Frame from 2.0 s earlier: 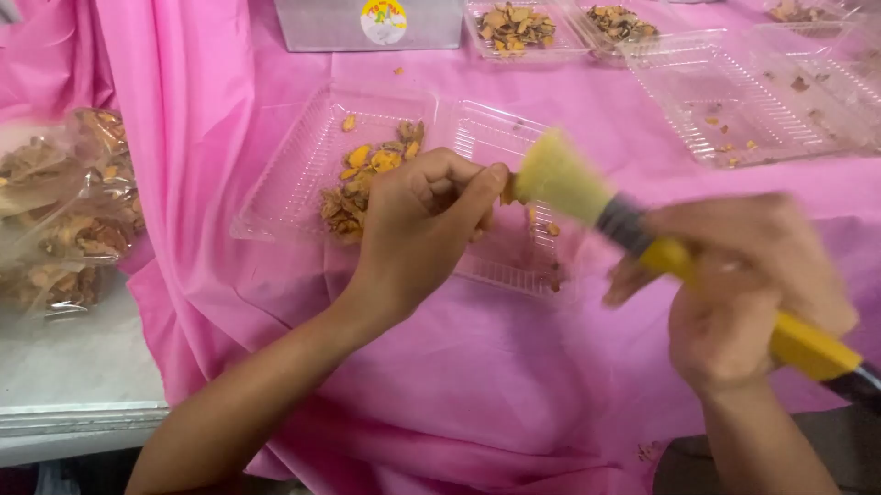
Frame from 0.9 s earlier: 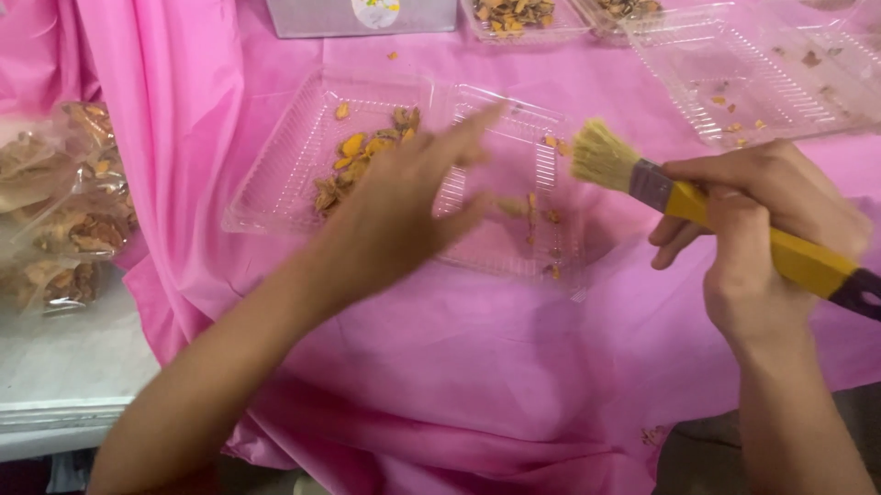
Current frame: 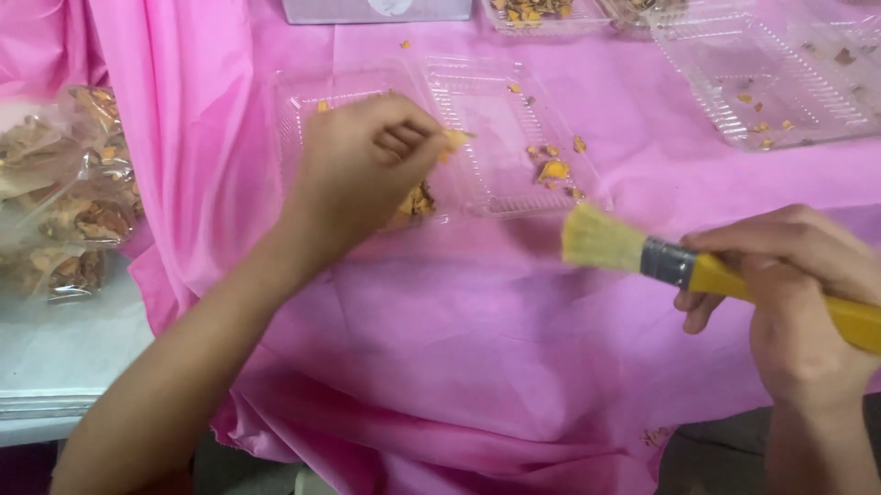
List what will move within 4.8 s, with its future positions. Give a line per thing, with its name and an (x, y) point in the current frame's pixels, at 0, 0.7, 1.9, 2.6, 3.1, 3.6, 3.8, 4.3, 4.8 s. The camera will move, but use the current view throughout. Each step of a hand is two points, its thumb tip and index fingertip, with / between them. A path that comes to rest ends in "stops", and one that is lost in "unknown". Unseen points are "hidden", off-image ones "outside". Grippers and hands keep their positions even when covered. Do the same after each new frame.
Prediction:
yellow-handled paintbrush: (730, 278) (756, 244) (737, 264) (630, 236) (649, 228) (688, 207) (681, 221) (710, 227) (618, 215)
small dried turmeric slice: (453, 139) (525, 197) (514, 118) stops
large curled dried turmeric slice: hidden hidden (374, 164) (425, 148) (476, 131) (510, 161) (521, 154) (558, 147) (558, 147)
left hand: (447, 139)/(445, 151) (517, 192)/(529, 205) (378, 174)/(392, 164) (457, 145)/(475, 139) (463, 133)/(478, 118) (500, 154)/(510, 125) (513, 140)/(522, 122) (365, 189)/(362, 199) (433, 161)/(438, 164)
right hand: (752, 244)/(698, 238) (856, 227)/(734, 208) (750, 235)/(697, 233) (631, 189)/(561, 205) (645, 171)/(583, 182) (684, 177)/(629, 191) (664, 191)/(632, 221) (724, 193)/(670, 208) (613, 169)/(558, 183)

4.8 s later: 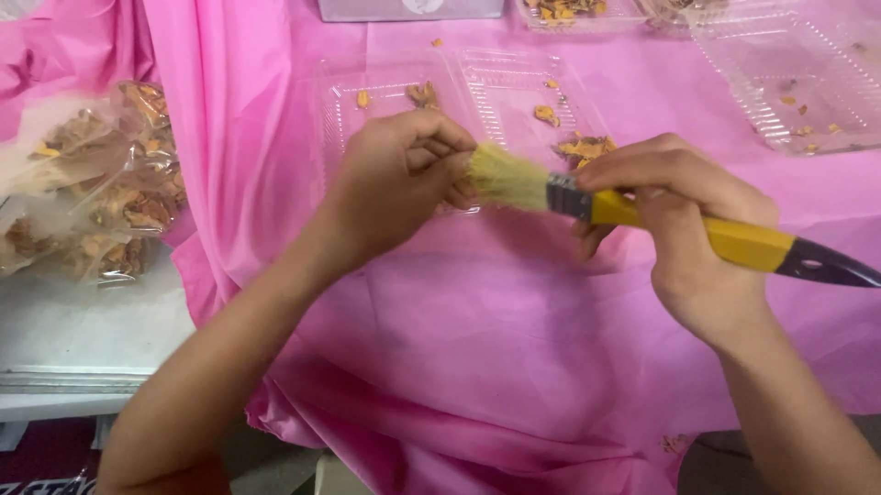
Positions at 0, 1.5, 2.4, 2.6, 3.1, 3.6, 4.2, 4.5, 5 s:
yellow-handled paintbrush: (654, 217) (777, 212) (656, 230) (647, 260) (712, 233) (779, 204) (834, 207) (774, 217) (652, 196)
broad tan dried turmeric slice: hidden hidden (479, 145) (508, 142) (506, 143) (559, 153) (559, 137) stops
left hand: (465, 159)/(470, 163) (368, 149)/(373, 151) (472, 152)/(472, 143) (462, 151)/(488, 134) (502, 158)/(502, 131) (553, 161)/(556, 132) (421, 149)/(444, 140) (395, 144)/(385, 156) (461, 141)/(473, 149)
right hand: (651, 171)/(592, 183) (792, 184)/(731, 190) (649, 188)/(588, 194) (637, 213)/(567, 217) (754, 205)/(646, 179) (846, 167)/(717, 182) outside/(775, 167) (855, 207)/(721, 187) (647, 147)/(586, 155)

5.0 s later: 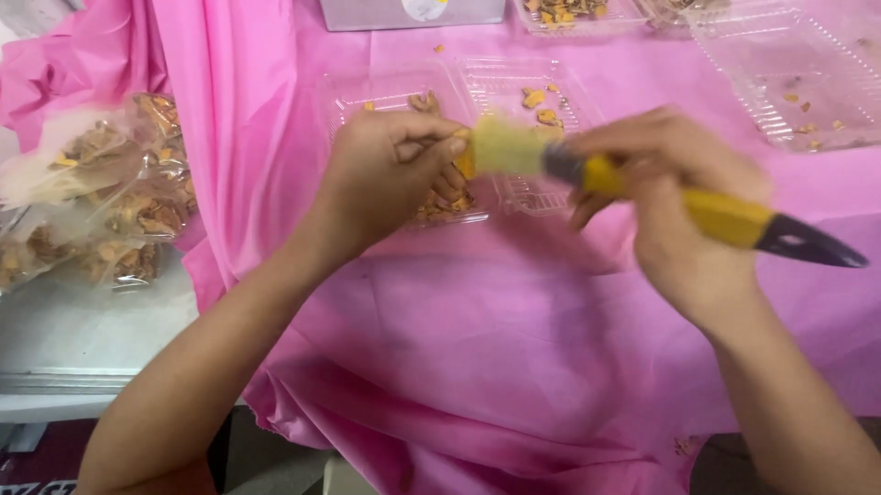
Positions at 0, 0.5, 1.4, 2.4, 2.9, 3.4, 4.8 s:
yellow-handled paintbrush: (647, 193) (663, 189) (742, 187) (784, 228) (779, 227) (715, 213) (728, 212)
clear plastic clamshell container: (471, 143) (471, 143) (471, 143) (471, 143) (502, 155) stops
long orange dried turmeric slice: (465, 154) (482, 167) (523, 180) (569, 170) (569, 170) (569, 170) hidden
thin dried turmeric slice: hidden hidden hidden hidden (415, 168) (434, 138) (555, 164)
left hand: (462, 143)/(474, 150) (481, 156)/(491, 167) (521, 176)/(531, 179) (375, 168)/(392, 160) (408, 194)/(427, 185) (425, 133)/(437, 124) (562, 134)/(561, 132)
right hand: (640, 144)/(582, 154) (654, 142)/(601, 149) (753, 135)/(703, 165) (790, 190)/(736, 207) (779, 196)/(733, 208) (704, 189)/(670, 194) (720, 171)/(673, 185)

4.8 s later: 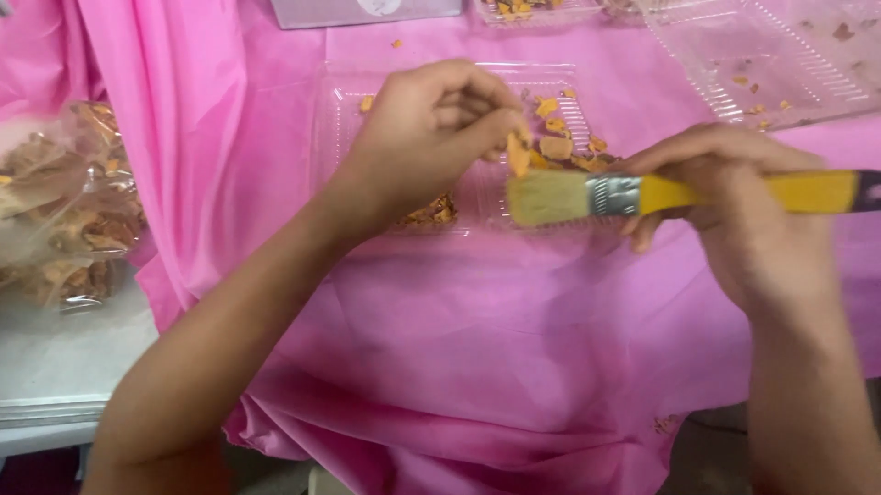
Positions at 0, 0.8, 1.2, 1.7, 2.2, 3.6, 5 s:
yellow-handled paintbrush: (688, 194) (694, 207) (656, 202) (625, 211) (639, 209) (712, 358) (718, 321)
oval dried turmeric slice: hidden hidden (434, 163) (547, 116) stops
left hand: (522, 123)/(521, 121) (403, 184)/(428, 185) (431, 167)/(441, 128) (474, 161)/(481, 157) (460, 175)/(464, 151) (499, 278)/(515, 246) (376, 183)/(403, 187)
right hand: (679, 153)/(635, 169) (697, 177)/(652, 191) (661, 159)/(614, 169) (626, 164)/(580, 172) (639, 161)/(596, 172) (723, 318)/(647, 328) (729, 281)/(672, 292)

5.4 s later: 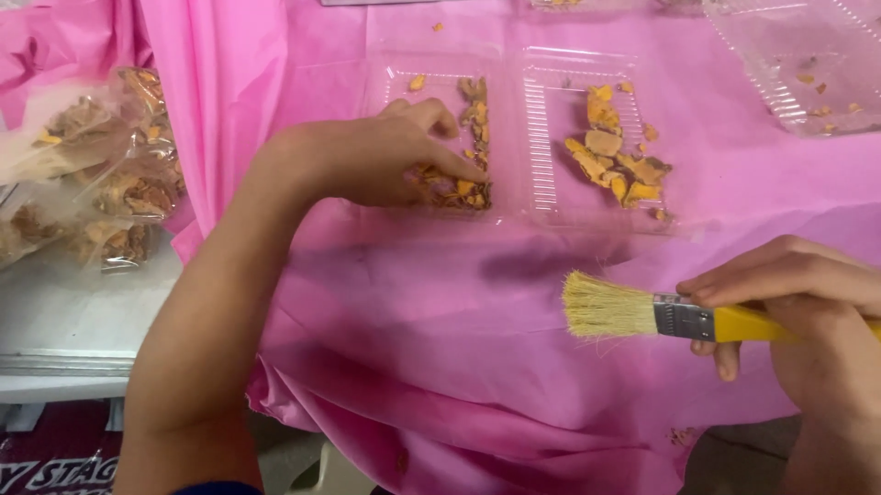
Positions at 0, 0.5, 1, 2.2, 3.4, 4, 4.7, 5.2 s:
yellow-handled paintbrush: (753, 326) (745, 322) (707, 204) (874, 171) (727, 224) (732, 223) (733, 228) (739, 225)
brownish dried turmeric slice: hidden (439, 142) (469, 108) (564, 152) stops
bunch of dried turmeric bits: hidden hidden hidden hidden (477, 115) (461, 147) (471, 180) (422, 133)
left hand: (415, 183)/(490, 192) (411, 146)/(419, 157) (458, 121)/(467, 100) (553, 29)/(567, 38) (438, 96)/(481, 89) (470, 211)/(460, 153) (460, 196)/(460, 190) (412, 141)/(426, 139)
right hand: (760, 286)/(706, 297) (759, 284)/(698, 295) (723, 160)/(663, 161) outside/(853, 129) (757, 200)/(692, 195) (767, 203)/(713, 194) (763, 205)/(714, 200) (758, 203)/(712, 199)

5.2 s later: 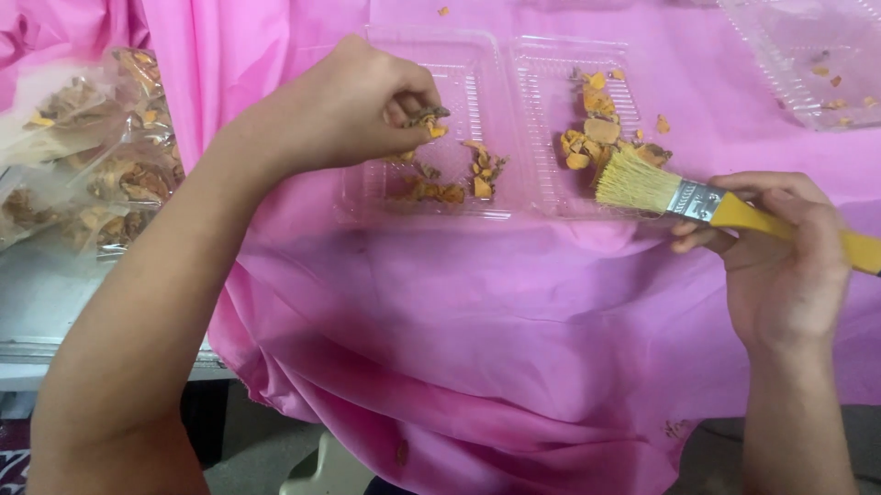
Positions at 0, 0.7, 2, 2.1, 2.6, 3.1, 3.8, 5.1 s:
yellow-handled paintbrush: (750, 220) (661, 182) outside outside (761, 174) (712, 165) (842, 135) (682, 158)
bunch of dried turmeric bits: (427, 121) (499, 82) (586, 122) (586, 122) hidden hidden hidden hidden
small dried turmeric fragment: hidden hidden hidden hidden (524, 183) (524, 93) (602, 77) hidden
left hand: (417, 129)/(431, 127) (462, 120)/(494, 115) (479, 92)/(491, 119) (483, 188)/(488, 147) (506, 173)/(497, 179) (522, 111)/(530, 91) (598, 74)/(610, 52) (497, 102)/(507, 80)
right hand: (770, 197)/(724, 193) (662, 141)/(596, 141) (860, 178)/(793, 172) (836, 185)/(785, 184) (783, 136)/(712, 150) (729, 131)/(659, 132) outside/(843, 99) (685, 118)/(626, 128)

